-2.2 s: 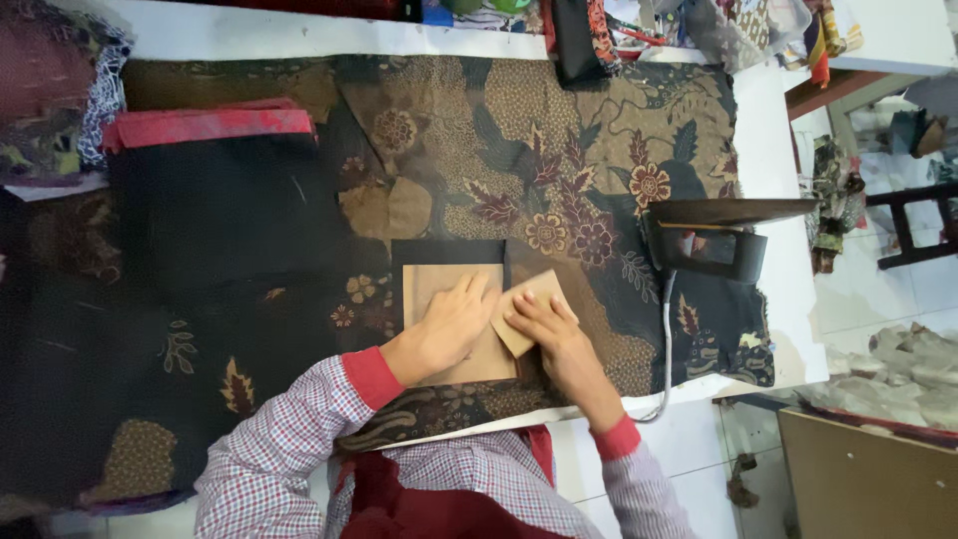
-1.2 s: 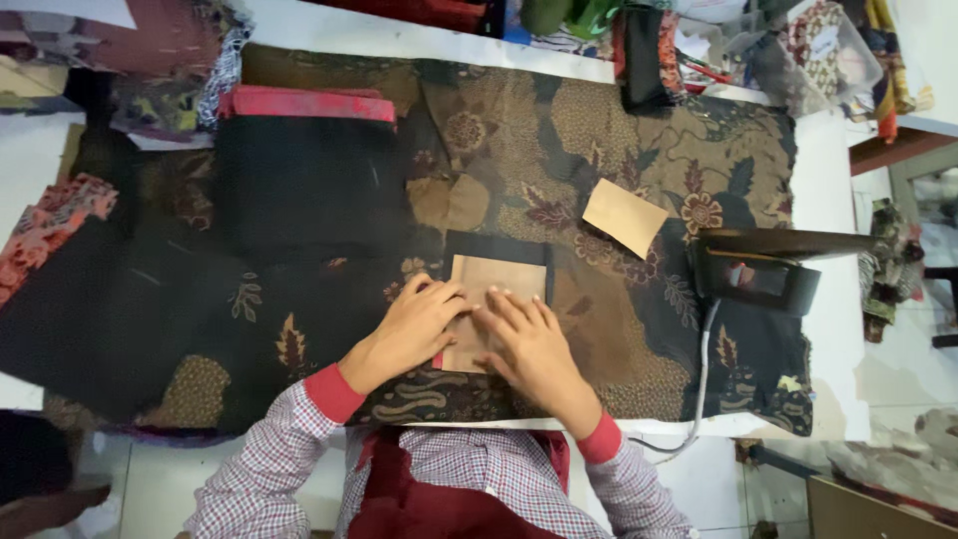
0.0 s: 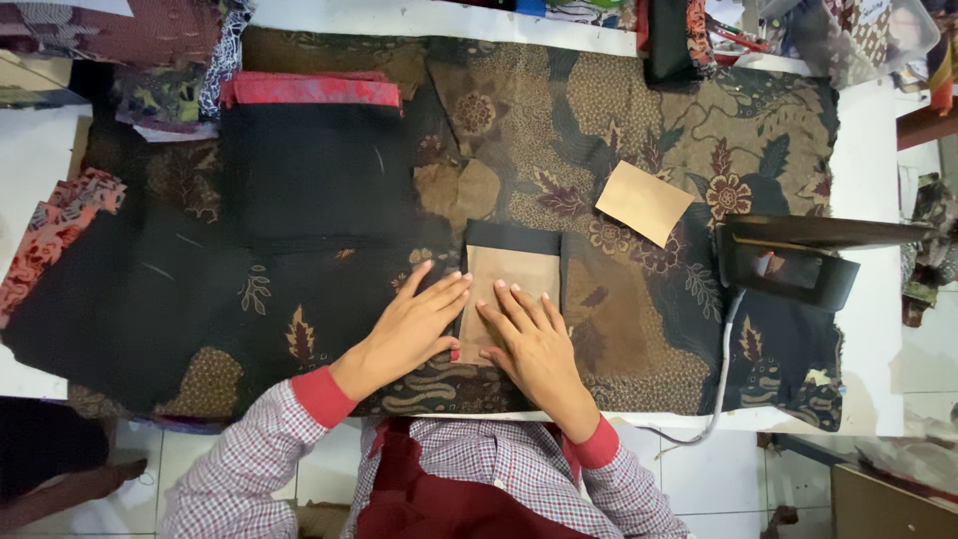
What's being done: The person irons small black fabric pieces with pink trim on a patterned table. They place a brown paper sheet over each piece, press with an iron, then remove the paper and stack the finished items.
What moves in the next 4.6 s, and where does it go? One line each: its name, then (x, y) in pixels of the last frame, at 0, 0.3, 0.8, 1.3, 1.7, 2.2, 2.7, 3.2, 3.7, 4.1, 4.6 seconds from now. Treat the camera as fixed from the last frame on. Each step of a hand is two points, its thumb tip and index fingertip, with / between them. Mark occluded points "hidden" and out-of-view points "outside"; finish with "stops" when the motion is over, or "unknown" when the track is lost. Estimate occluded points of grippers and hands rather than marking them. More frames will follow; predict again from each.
grey electric iron: (796, 259) (796, 259) (757, 275) (518, 413) (505, 389) (498, 359) (496, 322) (499, 288) (804, 242) (813, 245) (813, 245)
small brown paper card: (644, 202) (644, 202) (644, 202) (644, 202) (644, 202) (644, 202) (644, 202) (644, 202) (644, 202) (644, 202) (467, 258)
small black fabric piece with pink trim: (512, 295) (514, 297) (516, 299) (519, 299) (519, 297) (517, 293) (521, 272) (513, 298) (516, 298) (514, 307) (508, 305)
left hand: (455, 345)/(466, 292) (454, 345)/(470, 291) (457, 345)/(473, 294) (459, 348)/(470, 297) (468, 294)/(470, 296) (483, 245)/(481, 245) (500, 225)/(501, 218) (462, 330)/(466, 316) (498, 365)/(483, 319) (516, 358)/(489, 306) (526, 357)/(526, 349)
right hand: (487, 352)/(483, 304) (692, 301)/(746, 310) (787, 286)/(791, 276) (511, 434)/(540, 410) (490, 387)/(521, 376) (491, 346)/(519, 344) (488, 303)/(521, 302) (494, 262)/(526, 257) (816, 262)/(835, 265) (696, 287)/(715, 269) (499, 287)/(472, 275)

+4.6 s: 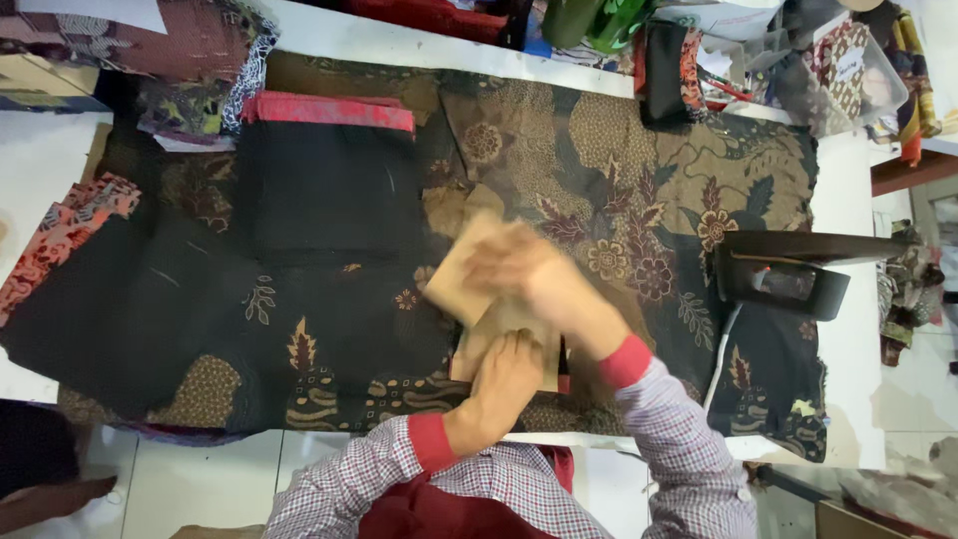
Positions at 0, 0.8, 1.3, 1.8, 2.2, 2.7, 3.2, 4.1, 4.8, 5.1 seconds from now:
grey electric iron: (789, 269) (789, 269) (789, 269) (789, 269) (789, 269) (789, 269) (789, 269) (611, 305) (626, 310) (626, 310)
small brown paper card: (474, 266) (488, 259) (624, 201) stops
left hand: (524, 370)/(524, 363) (523, 343)/(528, 327) (541, 313)/(547, 305) (551, 319)/(557, 308) (552, 318)/(555, 307) (548, 317)/(558, 302) (543, 318)/(560, 298) (530, 334)/(540, 325) (473, 293)/(470, 256) (472, 293)/(476, 261)
right hand: (503, 295)/(477, 284) (498, 272)/(481, 266) (606, 264)/(610, 246) (564, 266)/(573, 247) (572, 276)/(577, 265) (574, 295)/(575, 264) (693, 297)/(737, 301) (585, 290)/(624, 286) (503, 261)/(502, 246) (503, 254)/(503, 244)

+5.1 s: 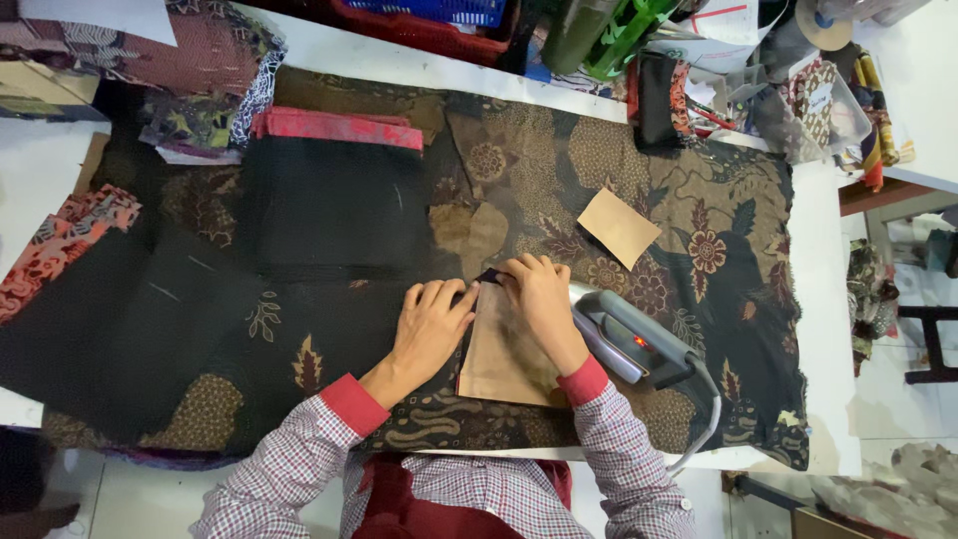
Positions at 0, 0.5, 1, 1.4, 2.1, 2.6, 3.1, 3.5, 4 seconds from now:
grey electric iron: (630, 338) (630, 338) (630, 338) (630, 338) (630, 338) (597, 323) (533, 287) (553, 310) (687, 302)
small black fabric piece with pink trim: (513, 335) (515, 340) (515, 343) (514, 343) (512, 343) (515, 347) stops
left hand: (472, 318)/(476, 286) (468, 319)/(475, 295) (472, 321)/(475, 293) (471, 321)/(475, 301) (470, 314)/(472, 294) (473, 316)/(474, 306) stops
right hand: (501, 279)/(500, 269) (495, 277)/(496, 271) (488, 282)/(492, 275) (485, 292)/(484, 283) (491, 326)/(477, 297) (575, 307)/(621, 312) (502, 294)/(539, 278) (522, 321)/(555, 305) (695, 288)/(702, 282)

